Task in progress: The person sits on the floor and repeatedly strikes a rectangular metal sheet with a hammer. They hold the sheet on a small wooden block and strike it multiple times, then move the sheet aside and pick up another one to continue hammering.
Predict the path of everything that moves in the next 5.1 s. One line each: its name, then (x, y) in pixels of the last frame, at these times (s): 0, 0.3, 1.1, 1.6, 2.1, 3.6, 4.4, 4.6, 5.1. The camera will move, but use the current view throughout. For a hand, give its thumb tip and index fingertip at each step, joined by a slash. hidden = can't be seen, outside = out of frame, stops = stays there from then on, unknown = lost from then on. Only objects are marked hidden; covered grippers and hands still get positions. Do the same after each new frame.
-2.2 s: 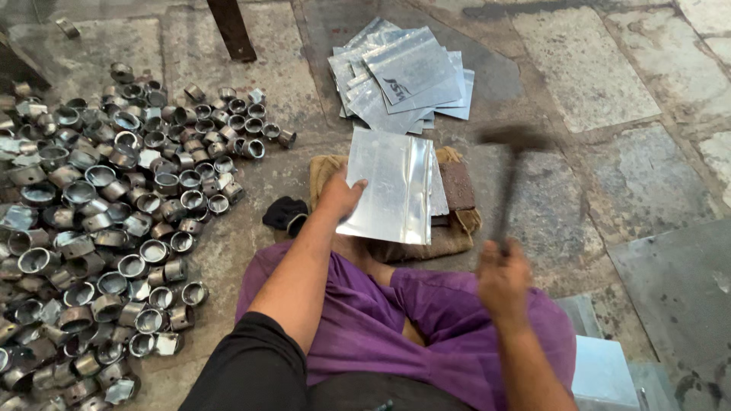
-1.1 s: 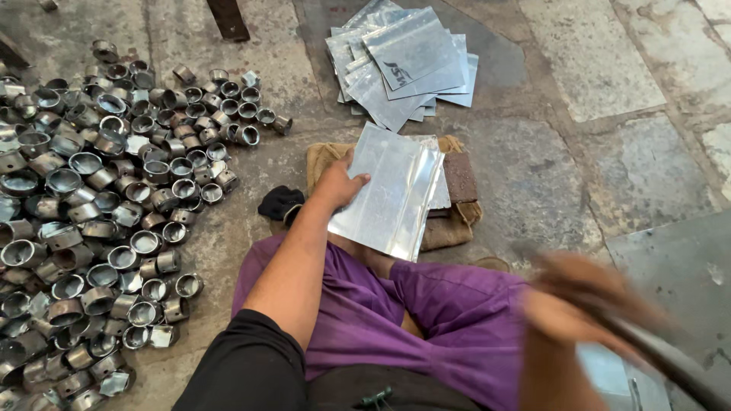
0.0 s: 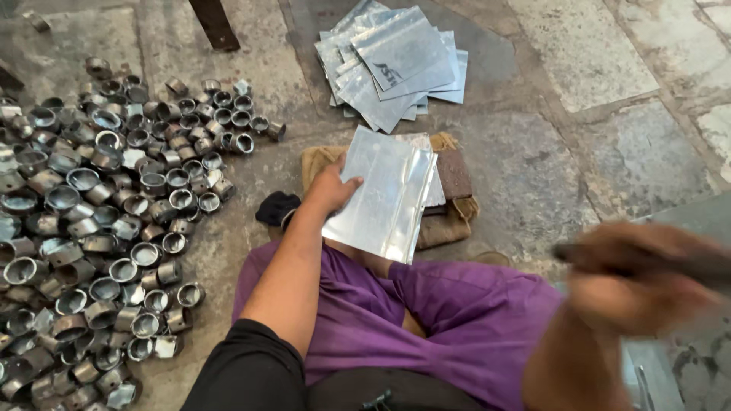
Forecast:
metal hammer: (691, 268) (453, 201) (435, 191) (633, 300) (722, 282) (496, 188) (442, 168) (498, 143) (441, 171)
right hand: (627, 249)/(612, 232) (443, 239)/(450, 237) (452, 237)/(457, 225) (481, 227)/(493, 215) (648, 222)/(658, 224) (483, 217)/(489, 207) (454, 215)/(461, 205) (476, 207)/(485, 197) (450, 189)/(455, 173)

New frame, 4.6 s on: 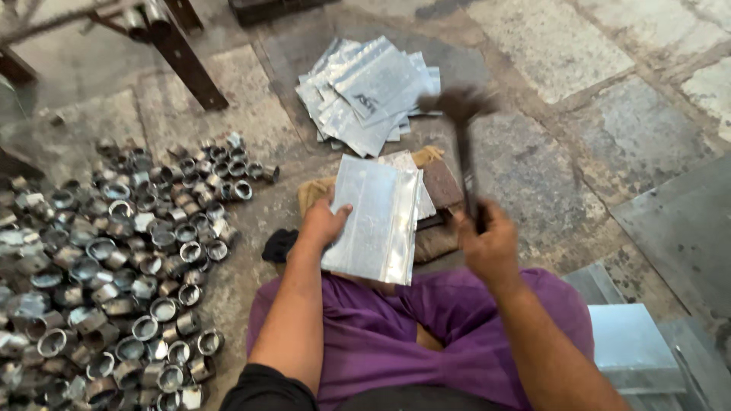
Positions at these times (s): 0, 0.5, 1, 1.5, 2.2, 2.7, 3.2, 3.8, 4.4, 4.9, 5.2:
metal hammer: (465, 148) (422, 184) (475, 171) (537, 138) (447, 184) (487, 179) (526, 156) (538, 185) (512, 197) (511, 179) (422, 210)
left hand: (349, 207)/(330, 188) (348, 210)/(329, 187) (347, 209)/(329, 186) (348, 208)/(331, 188) (349, 205)/(332, 187) (351, 203)/(337, 186) (348, 204)/(341, 193) (349, 200)/(342, 198) (345, 199)/(339, 198) (341, 197)/(338, 198) (338, 196)/(336, 196)
right hand: (457, 213)/(465, 200) (434, 199)/(436, 184) (463, 203)/(475, 176) (501, 186)/(506, 163) (447, 214)/(451, 194) (466, 213)/(478, 188) (494, 203)/(500, 188) (500, 222)/(508, 199) (483, 233)/(485, 218) (490, 236)/(494, 207) (436, 236)/(443, 218)

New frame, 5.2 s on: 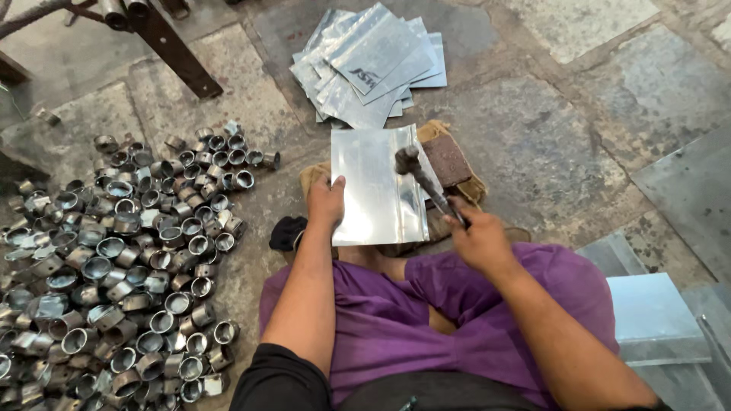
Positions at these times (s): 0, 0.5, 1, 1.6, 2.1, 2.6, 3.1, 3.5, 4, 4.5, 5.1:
metal hammer: (428, 186) (416, 193) (492, 188) (482, 191) (573, 165) (507, 168) (447, 200) (440, 208) (428, 219) (462, 205) (478, 209)
shiny rectangular metal sheet: (378, 186) (374, 181) (372, 178) (371, 178) (364, 175) (365, 172) (363, 172) (357, 170) (349, 168) (352, 166) (366, 190)
left hand: (342, 175)/(340, 175) (347, 178)/(339, 175) (344, 176)/(337, 175) (344, 176)/(339, 170) (336, 172)/(333, 170) (336, 170)/(334, 170) (332, 170)/(328, 170) (326, 170)/(324, 174) (323, 169)/(318, 169) (326, 168)/(319, 167) (331, 189)/(311, 181)
right hand: (444, 213)/(450, 194) (435, 220)/(437, 205) (470, 216)/(477, 196) (464, 227)/(468, 210) (519, 219)/(517, 193) (497, 229)/(498, 206) (467, 245)/(465, 227) (467, 251)/(466, 232) (453, 250)/(457, 236) (470, 236)/(470, 243) (468, 231)/(474, 222)

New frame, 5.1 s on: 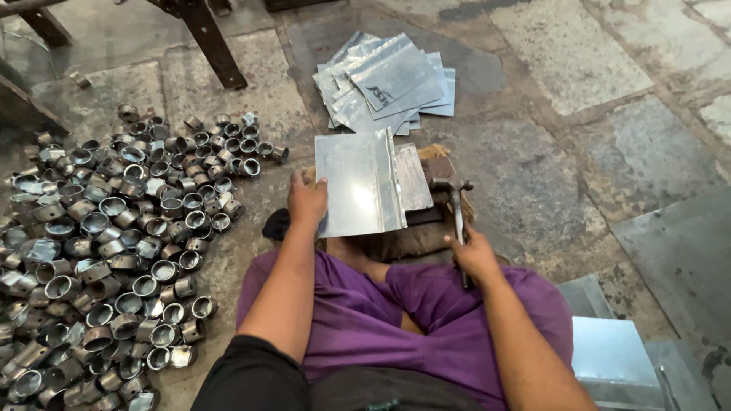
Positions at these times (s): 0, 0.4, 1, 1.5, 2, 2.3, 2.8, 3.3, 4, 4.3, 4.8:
metal hammer: (458, 219) (469, 211) (463, 217) (464, 213) (468, 215) (469, 191) (649, 303) (627, 242) (629, 244) (434, 195) (557, 253)
shiny rectangular metal sheet: (359, 184) (375, 182) (375, 182) (375, 182) (355, 133) (346, 165) (351, 160) (349, 159) (352, 160) (355, 159) (358, 163)
left hand: (326, 179)/(309, 170) (548, 399)/(574, 362) (330, 164)/(318, 145) (323, 188)/(341, 172) (320, 140)/(320, 146) (333, 165)/(320, 162) (347, 161)/(332, 159) (343, 161)/(331, 158) (345, 161)/(318, 150) (346, 162)/(323, 151) (346, 164)/(324, 152)
right hand: (446, 237)/(454, 231) (458, 232)/(466, 221) (455, 234)/(467, 221) (457, 227)/(465, 218) (458, 231)/(460, 229) (461, 235)/(475, 219) (493, 252)/(507, 240) (565, 214)/(578, 208) (543, 223)/(561, 216) (448, 241)/(456, 230) (481, 247)/(485, 242)

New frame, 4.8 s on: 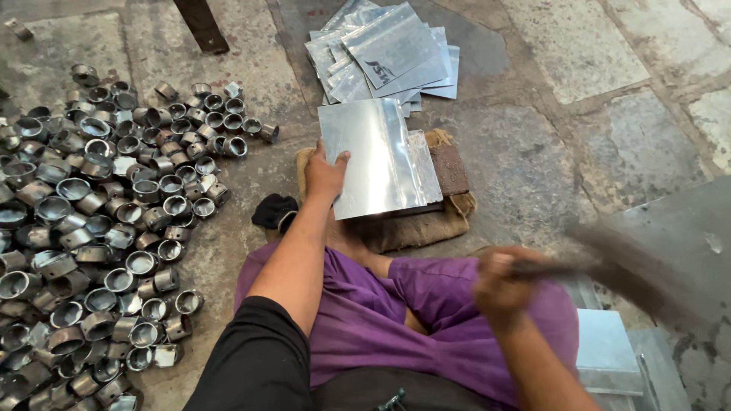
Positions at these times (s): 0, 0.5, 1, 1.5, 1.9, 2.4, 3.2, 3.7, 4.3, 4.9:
metal hammer: (588, 271) (667, 277) (478, 215) (701, 288) (455, 181) (483, 215) (514, 206) (672, 253) (686, 241) (685, 239)
shiny rectangular metal sheet: (371, 158) (372, 159) (369, 158) (375, 164) (375, 163) (374, 169) (376, 170) (378, 175) (378, 181) (379, 187)
left hand: (347, 153)/(322, 138) (347, 154)/(323, 138) (344, 153)/(325, 138) (350, 158)/(325, 142) (348, 156)/(327, 140) (347, 161)/(327, 145) (356, 166)/(324, 148) (356, 170)/(328, 151) (355, 176)/(330, 157) (353, 179)/(325, 159)
right hand: (504, 258)/(507, 252) (529, 264)/(533, 263) (464, 261)/(472, 249) (598, 248)/(600, 260) (468, 243)/(472, 232) (476, 250)/(482, 241) (480, 227)/(481, 215) (575, 241)/(583, 221) (624, 246)/(642, 226) (614, 240)/(601, 211)

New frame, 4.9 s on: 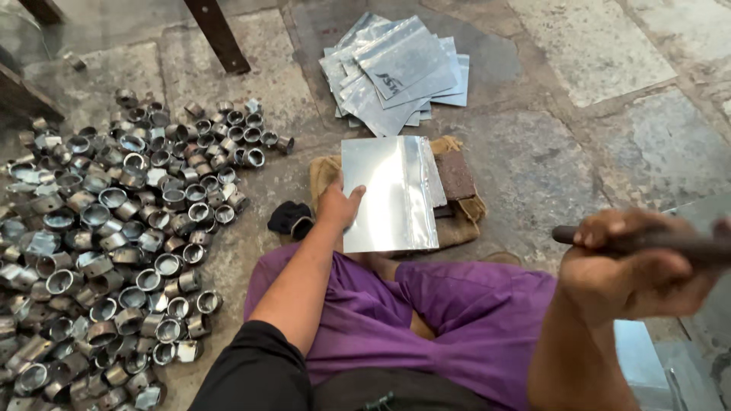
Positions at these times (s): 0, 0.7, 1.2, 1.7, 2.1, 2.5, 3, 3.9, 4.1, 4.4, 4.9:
metal hammer: (691, 244) (697, 250) (522, 140) (457, 163) (532, 194) (584, 108) (470, 127) (459, 151) (545, 138) (424, 200) (432, 212)
shiny rectangular metal sheet: (388, 194) (386, 196) (387, 202) (387, 203) (387, 205) (386, 206) (385, 206) (383, 199) (373, 182) (368, 177) (364, 176)
left hand: (363, 187)/(338, 169) (366, 188)/(338, 167) (365, 189)/(339, 166) (365, 190)/(342, 168) (365, 194)/(340, 168) (366, 195)/(342, 169) (366, 197)/(343, 173) (359, 188)/(344, 179) (347, 175)/(334, 170) (341, 172)/(327, 168) (339, 171)/(323, 165)
right hand: (614, 245)/(603, 216) (609, 254)/(645, 220) (513, 205)/(528, 181) (468, 205)/(478, 189) (490, 217)/(494, 205) (532, 187)/(539, 169) (474, 193)/(485, 174) (463, 195)/(472, 184) (509, 207)/(513, 191) (456, 235)/(461, 216) (457, 253)/(462, 248)

